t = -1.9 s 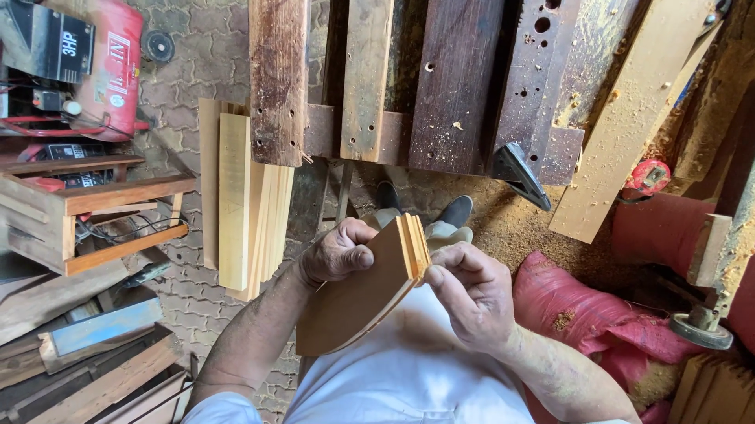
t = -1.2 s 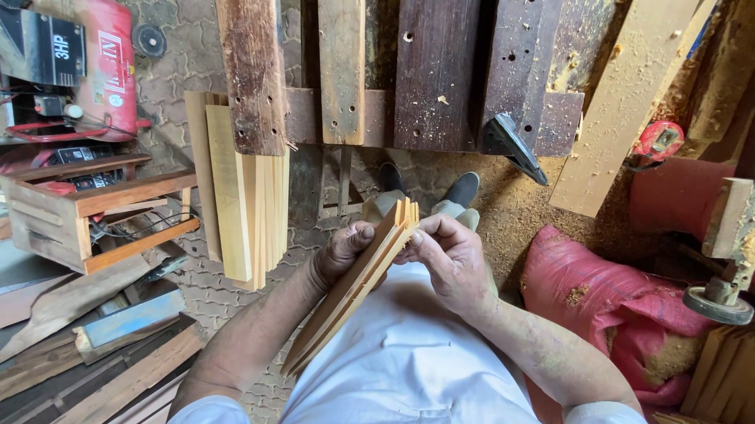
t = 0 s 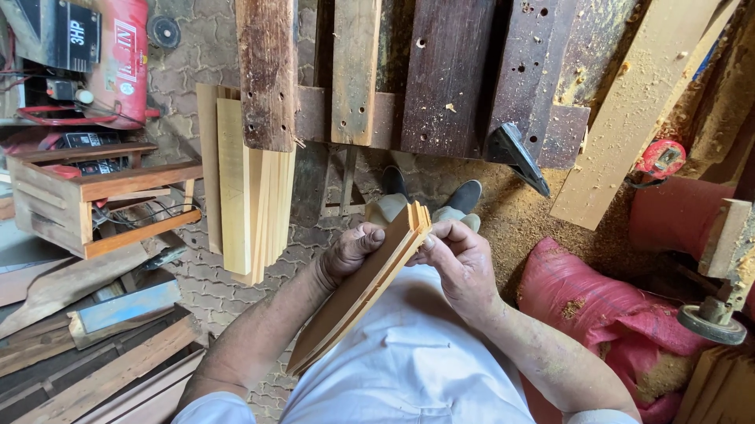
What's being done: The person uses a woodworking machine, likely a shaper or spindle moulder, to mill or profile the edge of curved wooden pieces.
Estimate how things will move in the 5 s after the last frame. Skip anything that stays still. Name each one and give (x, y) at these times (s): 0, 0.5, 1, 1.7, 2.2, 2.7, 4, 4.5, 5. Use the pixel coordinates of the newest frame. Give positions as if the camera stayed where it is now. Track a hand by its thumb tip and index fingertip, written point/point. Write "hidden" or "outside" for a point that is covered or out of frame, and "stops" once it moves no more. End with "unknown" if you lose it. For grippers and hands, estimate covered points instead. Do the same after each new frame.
curved grooved wooden piece: (362, 286) (368, 289) (328, 163) (342, 168) (330, 170) (298, 153) (202, 53) (208, 68) (237, 83)
left hand: (379, 233)/(397, 250) (388, 236)/(408, 250) (294, 111)/(329, 131) (286, 117)/(321, 111) (266, 125)/(298, 111) (259, 138)/(296, 138) (183, 43)/(210, 21) (174, 51)/(192, 25) (160, 50)/(182, 39)
right hand: (429, 238)/(420, 241) (441, 244)/(430, 243) (411, 283)/(395, 251) (402, 302)/(392, 265) (411, 290)/(417, 257) (402, 248)/(417, 230) (311, 181)/(318, 170) (320, 186)/(319, 175) (351, 192)/(355, 185)

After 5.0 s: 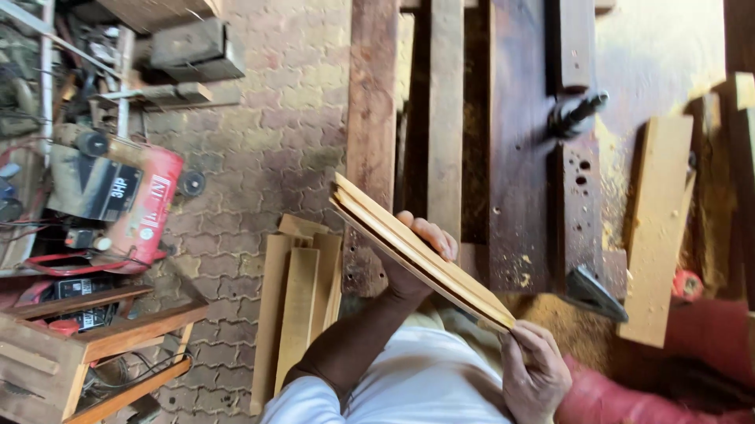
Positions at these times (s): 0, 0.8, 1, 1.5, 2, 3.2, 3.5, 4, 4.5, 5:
curved grooved wooden piece: (419, 253) (431, 231) (449, 228) (503, 280) (522, 397) outside outside outside outside outside
left hand: (376, 235)/(411, 231) (418, 219)/(450, 205) (431, 209)/(464, 202) (505, 242)/(520, 269) (541, 367)/(524, 396) outside outside outside outside outside
right hand: (505, 335)/(510, 328) (524, 326)/(518, 319) (491, 335)/(494, 324) (524, 364)/(532, 340) (595, 414)/(624, 372) outside outside outside outside outside

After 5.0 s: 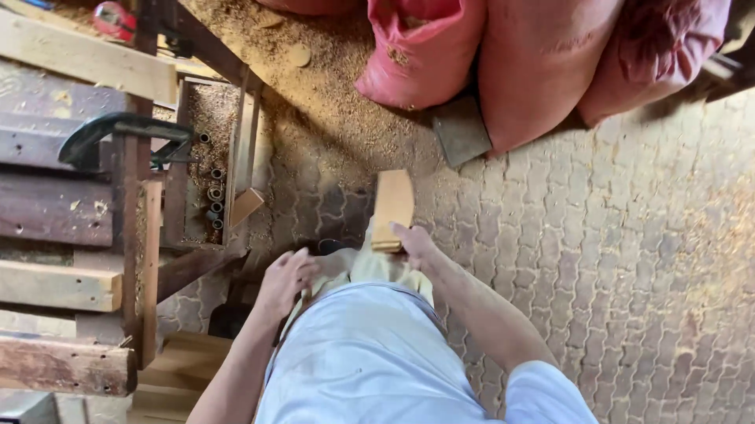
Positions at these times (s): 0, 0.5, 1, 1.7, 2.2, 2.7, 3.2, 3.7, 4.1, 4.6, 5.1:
curved grooved wooden piece: (393, 210) (461, 184) (521, 174) hidden hidden outside outside outside hidden hidden hidden
long straight light wooden plank: (65, 57) (65, 57) (65, 57) (65, 57) (65, 57) (65, 57) (65, 57) (65, 57) (65, 57) (65, 57) (8, 40)
left hand: (303, 251)/(307, 257) (295, 252)/(281, 262) (310, 209)/(299, 224) (283, 188)/(273, 198) (323, 186)/(321, 197) (334, 221)/(334, 239) (321, 176)/(324, 194) (321, 141)/(320, 156) (308, 135)/(308, 151) (237, 75)/(222, 101) (140, 54)/(119, 82)
right hand: (391, 224)/(386, 232) (463, 205)/(468, 210) (499, 176)/(489, 173) (402, 82)/(404, 89) (394, 9)/(404, 8) outside outside outside outside outside outside

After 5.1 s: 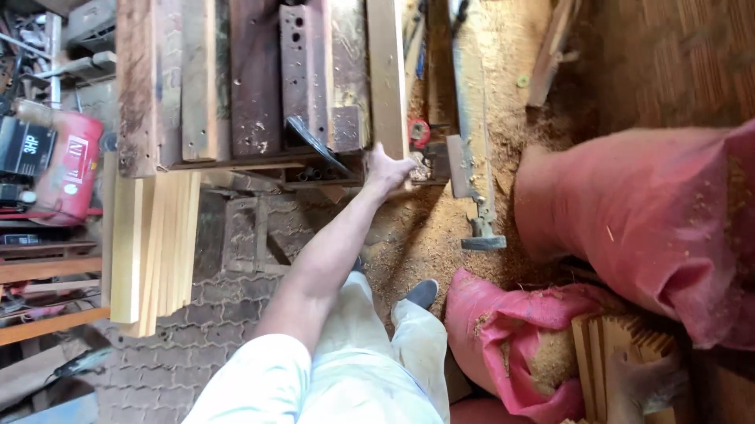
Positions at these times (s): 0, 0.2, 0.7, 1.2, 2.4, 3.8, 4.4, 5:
long straight light wooden plank: (387, 71) (367, 91) (154, 162) (144, 126) (244, 69) (256, 16) outside outside
left hand: (399, 166)/(374, 152) (383, 186)/(381, 182) (153, 273)/(221, 259) (174, 243)/(194, 235) (272, 14)/(262, 35) outside/(265, 9) outside outside
right hand: (623, 347)/(662, 350) (611, 343)/(655, 352) (261, 253)/(269, 227) (189, 205)/(205, 193) (252, 102)/(251, 73) (253, 71)/(255, 42) (251, 56)/(253, 30) (238, 49)/(240, 21)

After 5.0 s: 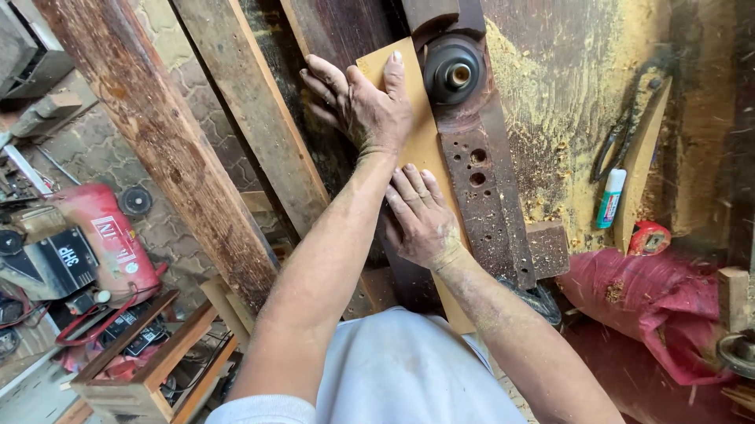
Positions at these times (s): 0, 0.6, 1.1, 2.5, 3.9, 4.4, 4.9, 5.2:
long straight light wooden plank: (427, 174) (418, 152) (414, 138) (400, 100) (382, 29) (386, 20) (389, 16) (388, 5)
left hand: (394, 57)/(350, 69) (387, 26)/(340, 37) (387, 9)/(334, 3) (400, 51)/(384, 48) (396, 0)/(368, 1) outside outside outside
right hand: (394, 219)/(387, 182) (378, 199)/(376, 162) (383, 203)/(379, 164) (385, 229)/(390, 192) (350, 176)/(356, 117) (342, 153)/(347, 90) (345, 163)/(354, 99) (339, 150)/(347, 81)

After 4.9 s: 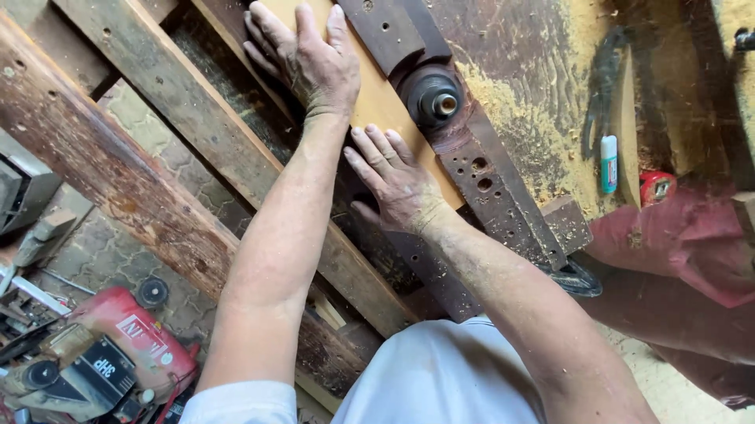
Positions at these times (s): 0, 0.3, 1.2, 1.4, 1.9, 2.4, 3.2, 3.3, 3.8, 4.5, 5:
long straight light wooden plank: (360, 65) (357, 56) (343, 45) (337, 33) (328, 27) (318, 13) outside outside outside (177, 8) (303, 398)
left hand: (337, 7)/(303, 5) outside outside outside outside outside outside outside outside (228, 90)/(202, 84) outside/(326, 396)
right hand: (358, 204)/(350, 146) (349, 195)/(340, 133) (338, 180)/(326, 117) (332, 172)/(320, 108) (323, 160)/(311, 95) (314, 153)/(299, 84) (303, 136)/(286, 65) (303, 135)/(286, 63) (287, 115)/(271, 40) (323, 366)/(292, 340) (528, 299)/(541, 269)

